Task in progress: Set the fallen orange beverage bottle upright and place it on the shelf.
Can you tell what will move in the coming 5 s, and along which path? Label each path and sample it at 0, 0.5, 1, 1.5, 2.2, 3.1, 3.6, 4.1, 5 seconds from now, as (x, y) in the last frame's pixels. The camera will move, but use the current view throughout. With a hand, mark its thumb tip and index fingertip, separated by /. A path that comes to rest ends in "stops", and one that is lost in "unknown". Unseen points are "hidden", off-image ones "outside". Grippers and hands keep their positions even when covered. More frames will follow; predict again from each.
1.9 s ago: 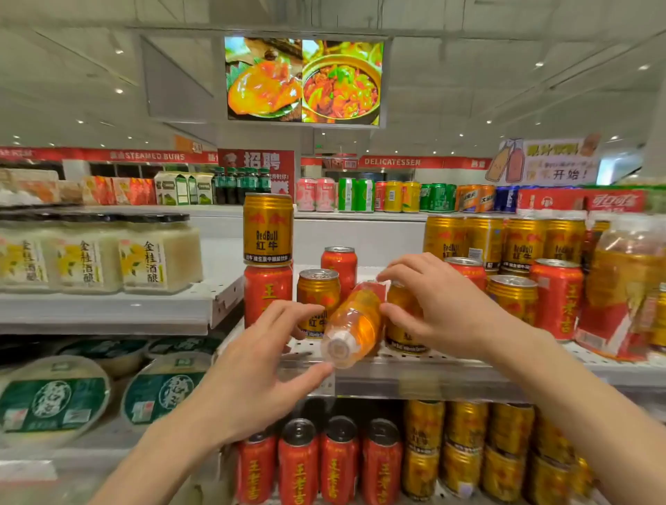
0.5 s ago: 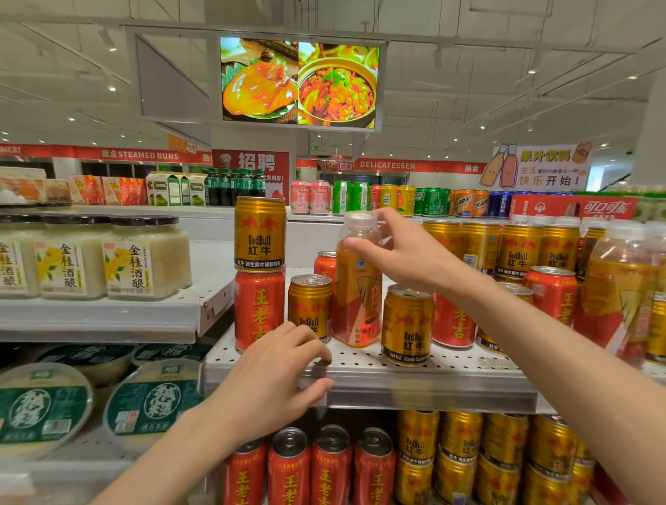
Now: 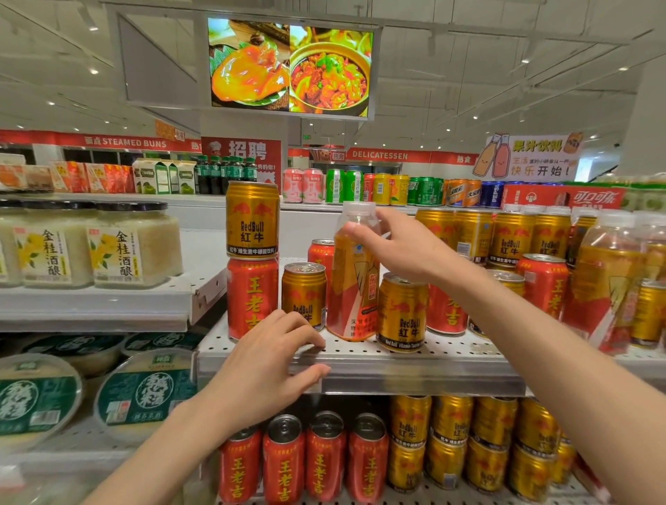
left hand: (333, 368)/(327, 349) (317, 386)/(319, 356) (352, 478)/(352, 447) (534, 451)/(527, 424) (624, 434)/(615, 410) outside/(661, 320) (640, 317)/(611, 260) (639, 317)/(612, 259) outside/(652, 292)
right hand: (343, 223)/(362, 211) (426, 327)/(443, 287) (467, 496)/(465, 470) (625, 463)/(611, 439) outside outside outside outside outside

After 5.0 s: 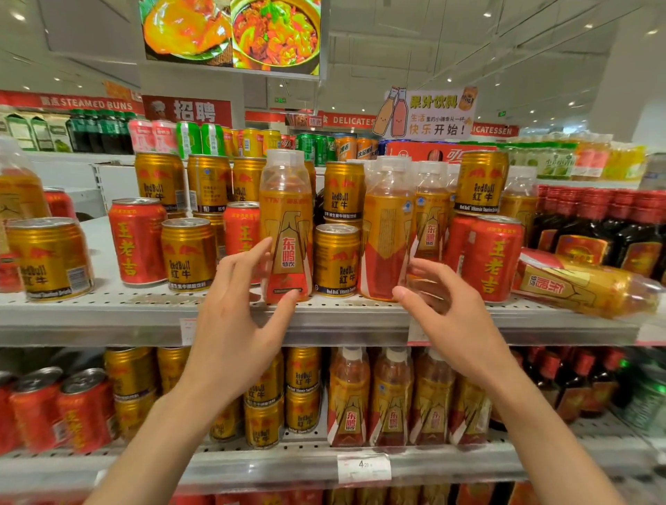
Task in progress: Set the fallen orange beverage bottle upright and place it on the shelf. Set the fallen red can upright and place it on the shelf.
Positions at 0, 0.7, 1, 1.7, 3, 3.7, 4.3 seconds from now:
orange beverage bottle: (586, 285) (586, 285) (586, 285) (589, 284) (532, 234) (531, 227) (531, 227)
left hand: (297, 292)/(274, 234) (404, 399)/(402, 369) (499, 387)/(494, 359) (526, 291)/(481, 239) (520, 282)/(478, 223) (488, 283)/(477, 241) (526, 291)/(482, 239)
right hand: (396, 285)/(407, 251) (511, 404)/(507, 384) (577, 379)/(570, 363) (652, 315)/(664, 296) (534, 233)/(571, 178) (555, 233)/(554, 218) (515, 236)/(528, 222)

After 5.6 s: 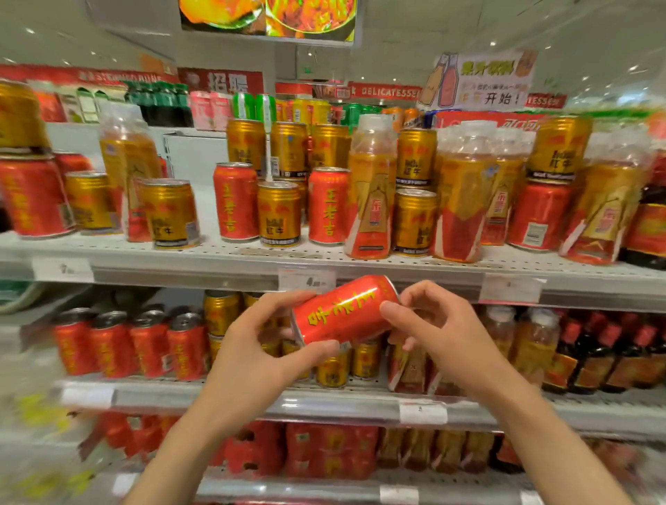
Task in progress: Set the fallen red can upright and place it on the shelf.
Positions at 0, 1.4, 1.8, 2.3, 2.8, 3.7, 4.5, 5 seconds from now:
orange beverage bottle: (130, 172) (130, 172) (129, 178) (126, 180) (114, 171) (151, 184) (121, 227) (272, 262)
red Wanglaoji can: (346, 312) (76, 210) (39, 201) (22, 202) (44, 204) (125, 203) stops
left hand: (335, 353)/(320, 300) (79, 247)/(70, 192) (41, 229)/(26, 188) (32, 228)/outside (53, 230)/(17, 188) (126, 232)/(98, 194) (115, 290)/(122, 232) (264, 327)/(262, 268)
right hand: (387, 308)/(398, 314) (67, 178)/(106, 179) (78, 153)/(132, 106) (87, 159)/(136, 110) (83, 146)/(128, 100) (141, 160)/(184, 121) (134, 206)/(203, 183) (290, 242)/(349, 218)

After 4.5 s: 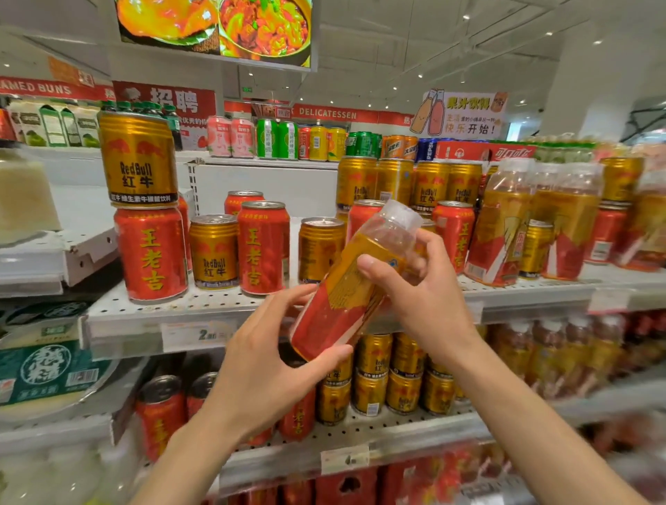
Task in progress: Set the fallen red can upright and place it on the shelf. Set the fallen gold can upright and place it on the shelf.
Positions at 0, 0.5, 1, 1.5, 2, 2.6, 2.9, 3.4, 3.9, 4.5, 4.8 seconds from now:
orange beverage bottle: (354, 283) (513, 304) (654, 292) outside (613, 224) (608, 220) stops
gold Red Bull can: (620, 180) (620, 180) (620, 180) (620, 180) (620, 180) (620, 180) (619, 182) (646, 183) outside (640, 262) (589, 268)
left hand: (350, 354)/(327, 287) (514, 371)/(486, 311) outside/(631, 296) outside/(638, 243) (609, 245)/(589, 203) (616, 239)/(615, 202) (623, 237)/(623, 198) (623, 239)/(621, 201) outside outside/(647, 253) (620, 299)/(589, 259)
right hand: (362, 259)/(395, 227) (544, 285)/(545, 255) outside outside (633, 207)/(635, 169) (654, 202)/(652, 178) (638, 176)/(645, 149) (661, 172)/outside outside outside (653, 253)/(643, 254)

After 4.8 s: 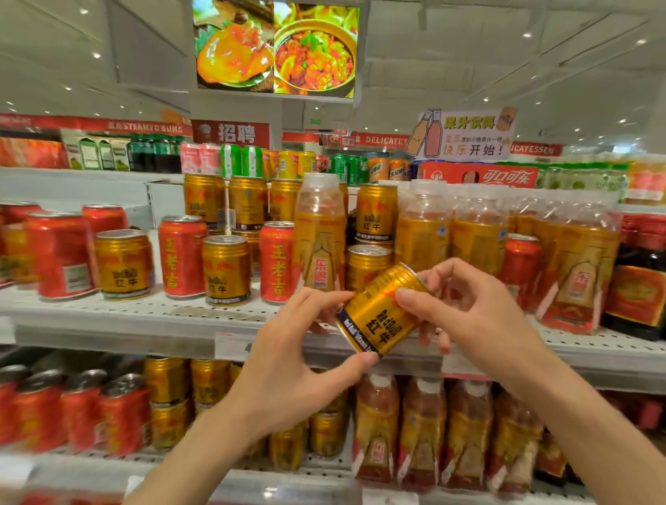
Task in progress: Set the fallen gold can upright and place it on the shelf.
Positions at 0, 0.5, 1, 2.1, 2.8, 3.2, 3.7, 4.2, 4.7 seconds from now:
gold Red Bull can: (382, 310) (232, 297) (202, 268) (224, 209) stops
red Wanglaoji can: (518, 269) (518, 269) (518, 269) (518, 269) (518, 269) (518, 269) (524, 274) (532, 276) (553, 319)
left hand: (372, 354)/(360, 298) (210, 341)/(202, 287) (181, 305)/(172, 252) (182, 277)/(171, 228) (236, 355)/(237, 332) (395, 362)/(393, 342) (497, 319)/(492, 288) (494, 323)/(490, 287) (578, 372)/(535, 302)
right hand: (404, 296)/(431, 298) (225, 279)/(261, 280) (186, 244)/(220, 242) (202, 205)/(231, 165) (329, 357)/(325, 353) (497, 371)/(490, 368) (531, 264)/(532, 241) (521, 261)/(556, 259) (610, 282)/(611, 296)

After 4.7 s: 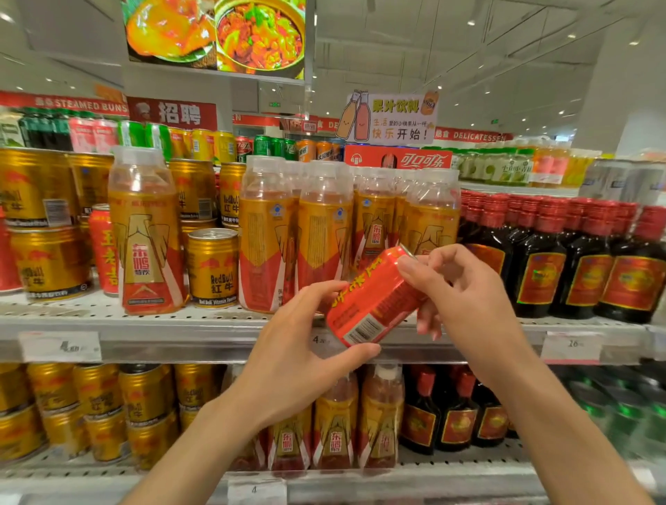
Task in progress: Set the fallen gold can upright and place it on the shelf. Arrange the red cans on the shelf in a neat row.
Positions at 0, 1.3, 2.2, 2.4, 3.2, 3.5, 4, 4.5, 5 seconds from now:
red Wanglaoji can: (377, 298) outside outside outside outside outside outside outside outside
left hand: (378, 350)/(355, 281) outside outside outside outside outside outside outside outside
right hand: (406, 259)/(424, 272) outside outside outside outside outside outside outside outside

